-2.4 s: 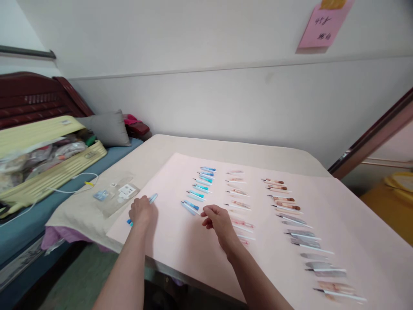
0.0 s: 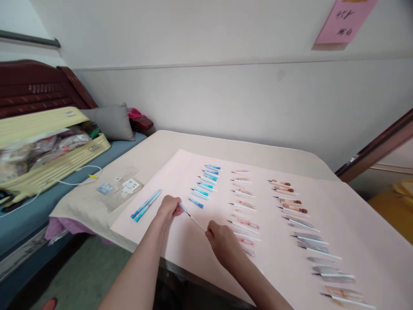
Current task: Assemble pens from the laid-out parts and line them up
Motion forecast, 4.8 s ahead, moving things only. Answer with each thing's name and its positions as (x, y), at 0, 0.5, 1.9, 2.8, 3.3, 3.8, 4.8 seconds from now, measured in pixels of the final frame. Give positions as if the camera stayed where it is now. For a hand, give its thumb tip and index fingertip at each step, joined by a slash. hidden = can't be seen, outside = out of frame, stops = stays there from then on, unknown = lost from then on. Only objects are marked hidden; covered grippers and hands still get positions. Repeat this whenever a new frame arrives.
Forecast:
pale blue pen front barrel: (182, 208) hidden (205, 204) (170, 192) (177, 192) (178, 192) (176, 185)
white ink refill: (198, 224) (200, 217) (211, 213) (178, 198) (183, 203) (184, 203) (184, 193)
right hand: (211, 231)/(209, 234) (209, 226)/(208, 231) (213, 215)/(213, 222) (207, 210)/(205, 209) (201, 206)/(199, 206) (202, 205)/(197, 205) (201, 202)/(199, 206)

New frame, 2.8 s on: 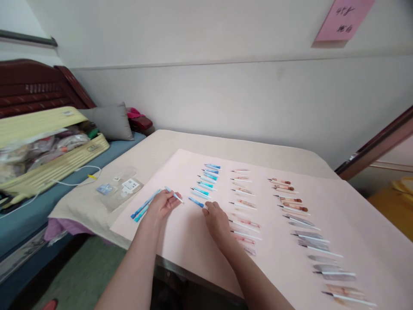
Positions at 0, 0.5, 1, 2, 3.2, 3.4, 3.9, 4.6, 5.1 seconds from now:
pale blue pen front barrel: (170, 191) (177, 192) (177, 192) (176, 185) (183, 183) (185, 184) (190, 184) (192, 184) (189, 187)
white ink refill: (178, 198) (183, 203) (184, 203) (184, 193) (192, 193) (193, 193) hidden hidden hidden
left hand: (174, 193)/(171, 191) (181, 193)/(179, 192) (182, 193)/(180, 192) (180, 186)/(178, 185) (189, 186)/(188, 186) (191, 187)/(190, 187) (196, 189)/(196, 189) (200, 190)/(200, 190) (196, 190)/(195, 189)
right hand: (207, 210)/(206, 209) (202, 205)/(199, 205) (202, 205)/(197, 204) (201, 202)/(200, 205) (208, 211)/(206, 215) (209, 211)/(206, 215) (208, 213)/(207, 217) (209, 210)/(207, 216) (205, 212)/(205, 221)

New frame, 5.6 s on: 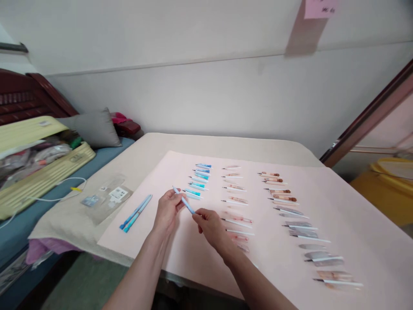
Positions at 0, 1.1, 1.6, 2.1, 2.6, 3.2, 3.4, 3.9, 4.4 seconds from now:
pale blue pen front barrel: (177, 192) (181, 192) (182, 191) (186, 190) (169, 197) (150, 200) stops
blue pen rear barrel: (190, 208) (191, 215) (192, 216) (192, 213) (162, 222) (149, 223) (144, 223) (134, 224) (134, 224)
left hand: (184, 193)/(181, 190) (184, 192)/(180, 186) (184, 192)/(182, 184) (187, 195)/(187, 192) (168, 206)/(167, 203) (145, 210)/(146, 208) (142, 209)/(146, 208) (169, 203)/(170, 201) (182, 210)/(181, 207)
right hand: (196, 216)/(196, 225) (194, 217)/(191, 222) (194, 216)/(191, 222) (193, 212)/(190, 219) (196, 210)/(191, 220) (195, 213)/(192, 221) (195, 213)/(192, 221) (196, 212)/(192, 219) (196, 210)/(193, 217)

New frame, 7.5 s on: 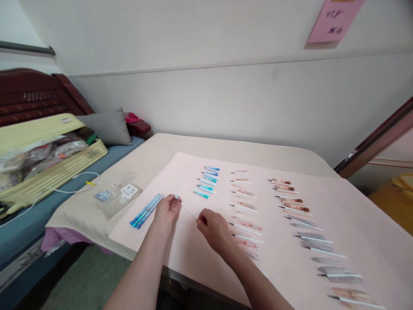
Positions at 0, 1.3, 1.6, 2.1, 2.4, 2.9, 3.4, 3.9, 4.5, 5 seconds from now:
pale teal pen front barrel: (176, 197) (194, 197) (196, 198) (186, 197) (184, 193) (183, 188) (186, 188) (182, 186) (182, 191) (184, 185)
teal pen rear barrel: (201, 195) (201, 195) (201, 195) (201, 195) (201, 195) (198, 194) (197, 192) (200, 195) (200, 205) (203, 208)
white ink refill: (188, 210) (200, 208) (201, 207) (193, 204) (190, 202) (190, 199) (194, 203) (190, 194) (191, 196) (193, 197)
left hand: (176, 195)/(172, 194) (195, 197)/(194, 197) (199, 198)/(198, 200) (190, 197)/(187, 196) (187, 195)/(183, 194) (188, 192)/(186, 192) (191, 191)/(189, 191) (186, 189)/(185, 188) (186, 192)/(185, 190) (190, 188)/(187, 189)
right hand: (202, 220)/(201, 223) (206, 214)/(205, 219) (207, 211)/(206, 217) (206, 205)/(206, 212) (209, 203)/(206, 200) (206, 197)/(203, 197) (205, 195)/(201, 197) (204, 200)/(201, 201) (206, 212)/(203, 213) (209, 214)/(206, 216)

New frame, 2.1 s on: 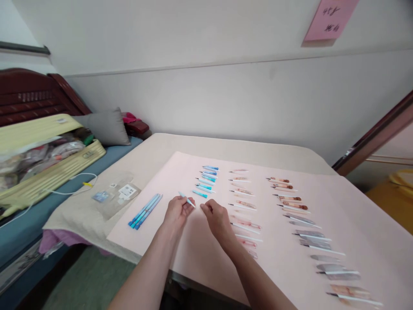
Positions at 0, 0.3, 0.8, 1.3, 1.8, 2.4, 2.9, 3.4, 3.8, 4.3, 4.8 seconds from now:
pale teal pen front barrel: (185, 197) (182, 194) (182, 190) (186, 190) (182, 188) (182, 192) (183, 186) (192, 188) (196, 189) (192, 191) (197, 191)
teal pen rear barrel: (200, 195) (200, 195) (197, 193) (195, 191) (197, 194) (197, 204) (200, 207) (205, 206) (207, 206) stops
white ink refill: (192, 204) (189, 202) (189, 200) (193, 203) (188, 194) (190, 196) (192, 197) hidden hidden hidden hidden
left hand: (188, 197)/(186, 196) (186, 195)/(181, 194) (187, 191)/(184, 192) (190, 190)/(187, 191) (185, 189)/(183, 188) (185, 192)/(183, 190) (188, 188)/(186, 189) (197, 191)/(196, 192) (202, 193)/(201, 194) (199, 193)/(198, 197) (202, 196)/(202, 194)
right hand: (204, 205)/(205, 211) (208, 202)/(205, 199) (205, 197)/(202, 197) (204, 194)/(200, 196) (203, 200)/(199, 201) (205, 212)/(202, 212) (208, 214)/(205, 216) (211, 213)/(208, 217) (209, 213)/(206, 212) (209, 215)/(210, 223) (209, 217)/(210, 225)

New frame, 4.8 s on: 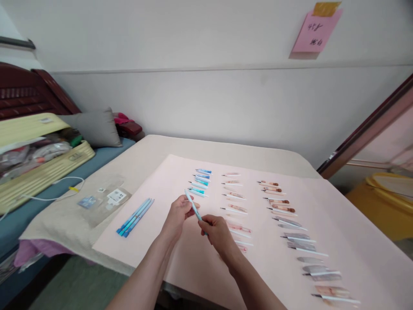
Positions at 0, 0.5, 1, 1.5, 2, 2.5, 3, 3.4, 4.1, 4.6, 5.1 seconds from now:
teal pen rear barrel: (198, 215) (198, 225) (197, 221) (197, 221) (193, 219) (199, 225) (198, 220) (193, 218) (193, 218) (193, 217) (197, 226)
right hand: (201, 222)/(202, 231) (198, 224)/(195, 228) (199, 224)/(200, 232) (196, 224)/(196, 231) (197, 225)/(197, 234) (198, 221)/(193, 225) (197, 221)/(196, 229) (196, 223)/(196, 232) (196, 223)/(196, 232) (196, 223)/(198, 234) (197, 221)/(192, 226)

